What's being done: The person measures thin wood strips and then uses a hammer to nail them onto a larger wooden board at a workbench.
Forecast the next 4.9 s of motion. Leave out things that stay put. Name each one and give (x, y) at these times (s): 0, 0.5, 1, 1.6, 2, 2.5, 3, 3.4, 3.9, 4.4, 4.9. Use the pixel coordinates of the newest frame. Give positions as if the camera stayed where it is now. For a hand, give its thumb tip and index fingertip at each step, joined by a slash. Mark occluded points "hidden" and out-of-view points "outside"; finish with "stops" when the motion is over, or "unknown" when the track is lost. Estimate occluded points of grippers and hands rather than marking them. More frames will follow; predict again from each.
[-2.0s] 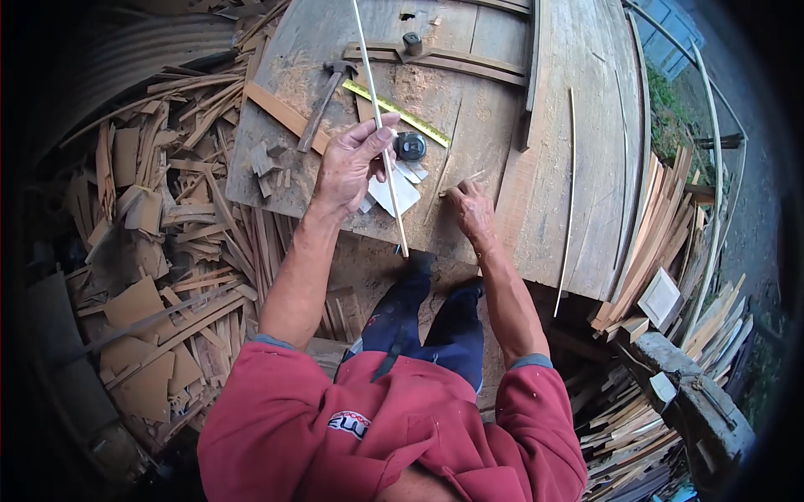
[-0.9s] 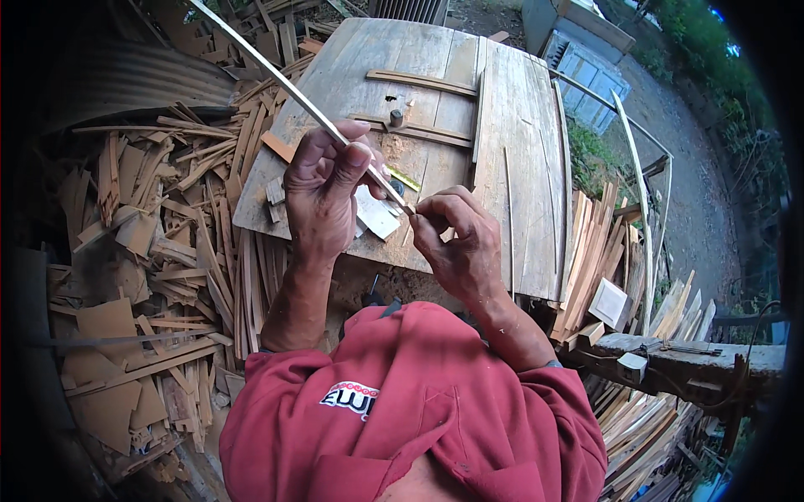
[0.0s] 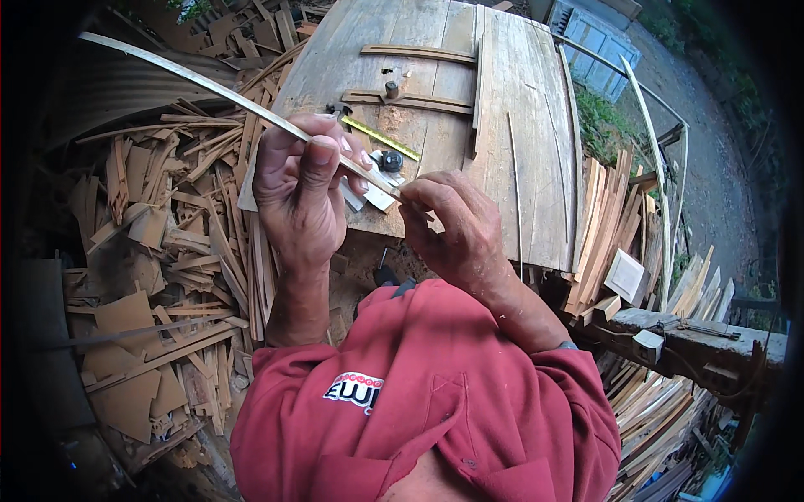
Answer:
thin pale wood strip: (251, 107) (383, 87) (370, 90) (327, 106) (291, 102) (362, 113) (398, 137) (420, 144) (408, 140) (394, 134) (397, 151)
claw hammer: (337, 113) (337, 113) (337, 113) (337, 113) (337, 113) (337, 113) (337, 113) (339, 121) (372, 120) (431, 126) (494, 141)
yellow measuring strip: (381, 138) (381, 138) (381, 138) (381, 138) (381, 138) (381, 138) (381, 138) (381, 138) (395, 108) (386, 114) (374, 116)
white paper sheet: (381, 191) (381, 191) (381, 191) (381, 191) (381, 191) (381, 191) (381, 191) (381, 191) (369, 156) hidden hidden
left hand: (317, 150)/(331, 123) (417, 185)/(414, 147) (416, 196)/(415, 171) (378, 190)/(371, 166) (381, 195)/(371, 174) (399, 187)/(392, 178) (409, 212)/(403, 206) (371, 265)/(370, 263) (432, 172)/(431, 153) (431, 157)/(426, 141) (459, 146)/(463, 129)
right hand: (408, 210)/(411, 195) (427, 206)/(436, 182) (418, 210)/(422, 191) (394, 209)/(389, 191) (396, 208)/(395, 195) (407, 204)/(409, 191) (392, 171)/(395, 167) (324, 138)/(335, 124) (365, 147)/(359, 133) (436, 156)/(423, 150) (489, 149)/(492, 141)

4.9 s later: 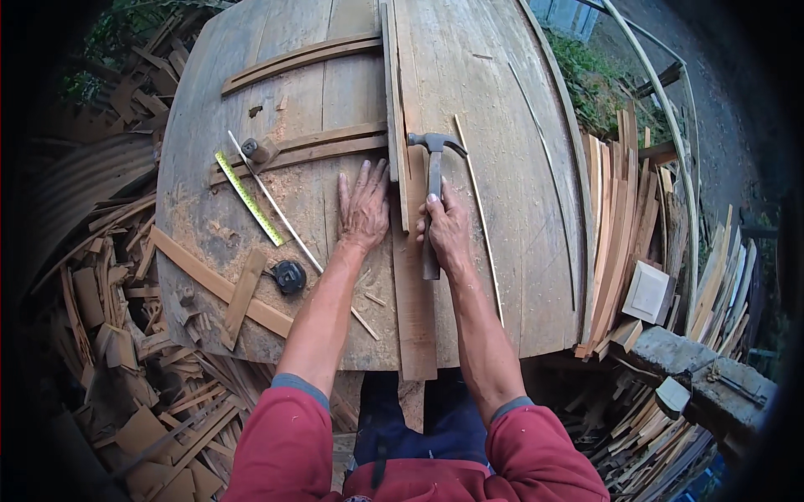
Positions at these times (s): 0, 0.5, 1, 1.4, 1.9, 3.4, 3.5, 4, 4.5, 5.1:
thin pale wood strip: (484, 220) (484, 220) (484, 220) (484, 220) (484, 220) (433, 310) (425, 308) (426, 281) (422, 249) (411, 201)
claw hammer: (435, 188) (442, 178) (443, 174) (426, 191) (336, 247) stops
left hand: (385, 196)/(385, 167) (392, 198)/(388, 168) (391, 198)/(388, 169) (388, 199)/(387, 170) (300, 250)/(298, 234) (428, 246)/(416, 216) (426, 244)/(417, 220) (422, 229)/(405, 221) (427, 207)/(405, 194) (423, 190)/(399, 179)
right hand: (432, 199)/(435, 177) (433, 192)/(442, 171) (438, 188)/(449, 168) (414, 222)/(430, 190) (358, 257)/(363, 235) (425, 396)/(429, 379) (424, 392)/(426, 375) (423, 374)/(428, 356) (431, 352)/(434, 334) (418, 313)/(420, 295)

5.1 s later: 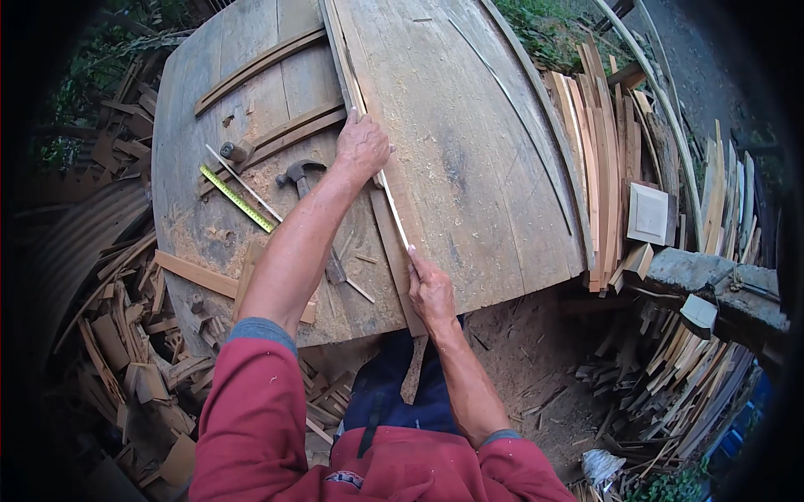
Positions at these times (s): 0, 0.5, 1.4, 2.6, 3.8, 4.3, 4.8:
thin pale wood strip: (373, 153) (363, 102) (356, 88) (408, 81) (388, 186) (383, 165) (370, 126)
left hand: (394, 150)/(370, 147) (398, 155)/(376, 153) (386, 144)/(369, 147) (359, 148)/(370, 148) (401, 170)/(378, 162) (394, 145)/(372, 141) (393, 145)/(373, 142)
right hand: (414, 267)/(412, 248) (396, 209)/(394, 190) (390, 170)/(383, 165) (433, 118)/(437, 74) (426, 302)/(425, 283) (419, 275)/(418, 256) (407, 234)/(404, 218)

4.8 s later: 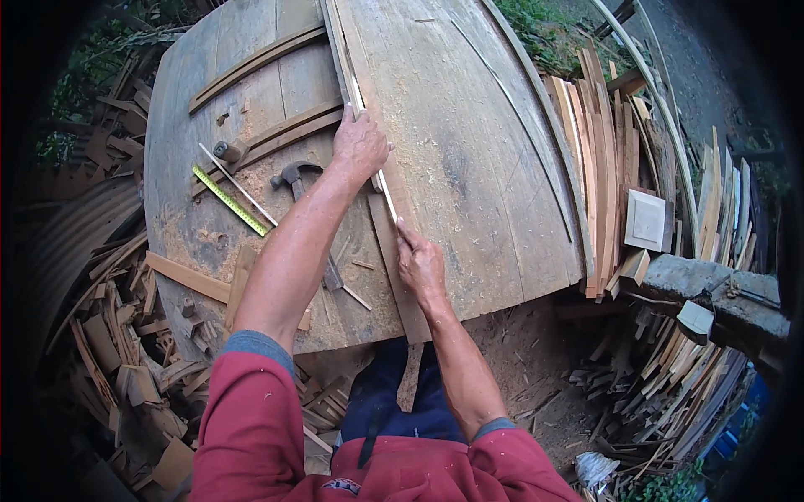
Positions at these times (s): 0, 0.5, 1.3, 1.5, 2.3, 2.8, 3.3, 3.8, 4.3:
thin pale wood strip: (366, 127) (357, 94) (359, 96) (358, 90) (352, 78) (350, 66) (336, 31) (434, 175) (390, 206)
left hand: (390, 147)/(369, 144) (389, 147)/(369, 144) (377, 141)/(368, 139) (382, 140)/(367, 141) (372, 139)/(365, 137) (363, 135)/(359, 134) (323, 65)/(322, 40) (378, 59)/(384, 61) (397, 177)/(380, 170)
right hand: (403, 239)/(400, 223) (392, 210)/(388, 198) (396, 220)/(392, 201) (392, 202)/(385, 182) (387, 180)/(376, 167) (377, 154)/(373, 147) (379, 80)/(386, 63) (491, 325)/(492, 297) (436, 336)/(433, 312)

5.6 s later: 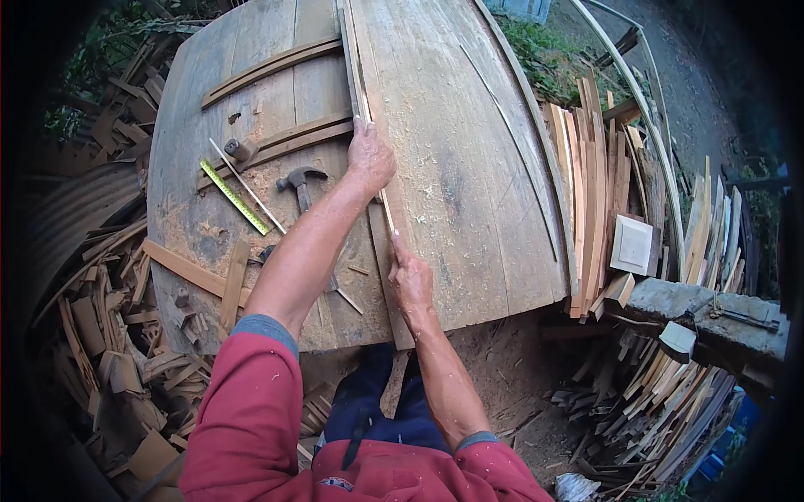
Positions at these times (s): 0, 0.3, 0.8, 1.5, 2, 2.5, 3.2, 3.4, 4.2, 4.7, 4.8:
thin pale wood strip: (371, 138) (370, 124) (373, 108) (376, 165) (313, 115) (262, 224) (279, 235) stops
thin pale wood strip: (520, 146) (520, 146) (520, 146) (520, 146) (520, 146) (520, 146) (523, 173) (496, 177) (426, 228) (392, 219) (388, 215)
left hand: (393, 160)/(376, 154) (388, 176)/(382, 170) (387, 165)/(381, 160) (381, 148)/(376, 139) (314, 173)/(303, 164) (296, 330)/(298, 323) (357, 312)/(366, 303) (433, 212)/(439, 203) (419, 209)/(412, 190) (392, 181)/(384, 180) (391, 176)/(381, 177)
right hand: (400, 261)/(396, 233) (396, 234)/(390, 209) (392, 214)/(386, 193) (392, 195)/(377, 168) (353, 224)/(343, 191) (323, 282)/(316, 265) (517, 262)/(512, 267) (490, 336)/(479, 339) (451, 374)/(453, 356) (426, 343)/(428, 326) (424, 337)/(426, 321)

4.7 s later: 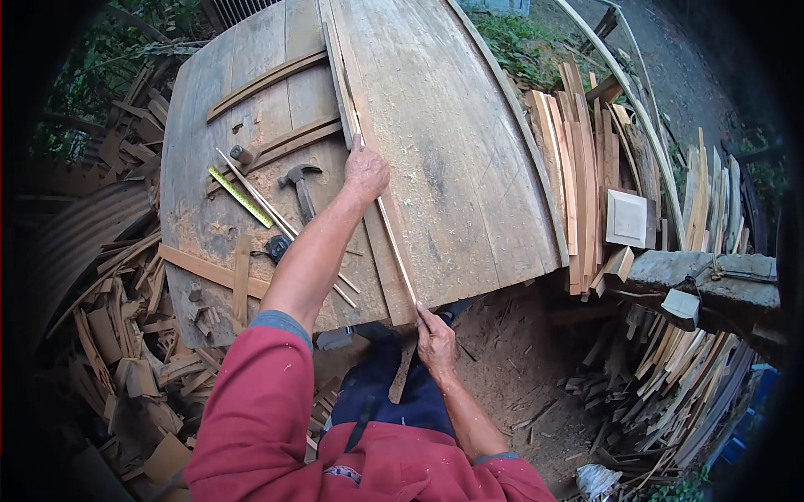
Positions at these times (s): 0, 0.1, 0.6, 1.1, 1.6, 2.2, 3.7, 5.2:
thin pale wood strip: (382, 207) (378, 203) (375, 196) (370, 176) (367, 159) (361, 138) (357, 117) (428, 114)
left hand: (379, 171)/(372, 172) (377, 167)/(369, 169) (375, 156)/(367, 158) (371, 147)/(365, 145) (371, 145)/(365, 142) (374, 148)/(369, 141) (373, 151)/(366, 146) (333, 179)/(334, 169)
right hand: (421, 319)/(421, 303) (418, 313)/(418, 297) (406, 302)/(408, 286) (401, 278)/(400, 262) (393, 251)/(392, 238) (386, 225)/(384, 213) (386, 216)/(379, 201) (461, 126)/(466, 86)

